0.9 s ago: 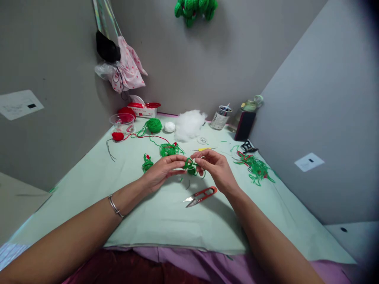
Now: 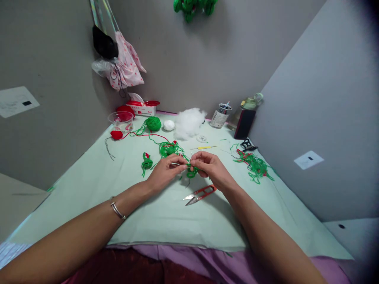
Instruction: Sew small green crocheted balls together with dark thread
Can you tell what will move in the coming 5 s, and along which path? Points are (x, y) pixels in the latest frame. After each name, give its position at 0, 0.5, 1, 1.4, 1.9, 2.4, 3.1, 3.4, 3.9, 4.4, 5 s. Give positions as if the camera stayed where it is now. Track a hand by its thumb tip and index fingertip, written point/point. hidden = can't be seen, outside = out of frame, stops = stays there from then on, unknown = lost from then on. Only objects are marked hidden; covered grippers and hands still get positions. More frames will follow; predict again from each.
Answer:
left hand: (188, 166)/(189, 167) (188, 167)/(190, 165) (187, 165)/(190, 164) (188, 166)/(191, 164) (186, 160)/(189, 163) (187, 164)/(189, 164) (187, 166)/(189, 162) (187, 167)/(189, 161) (187, 165)/(190, 160) stops
right hand: (190, 161)/(192, 162) (198, 155)/(200, 157) (192, 160)/(193, 161) (191, 160)/(193, 161) (192, 160)/(193, 161) (191, 161)/(193, 163) stops

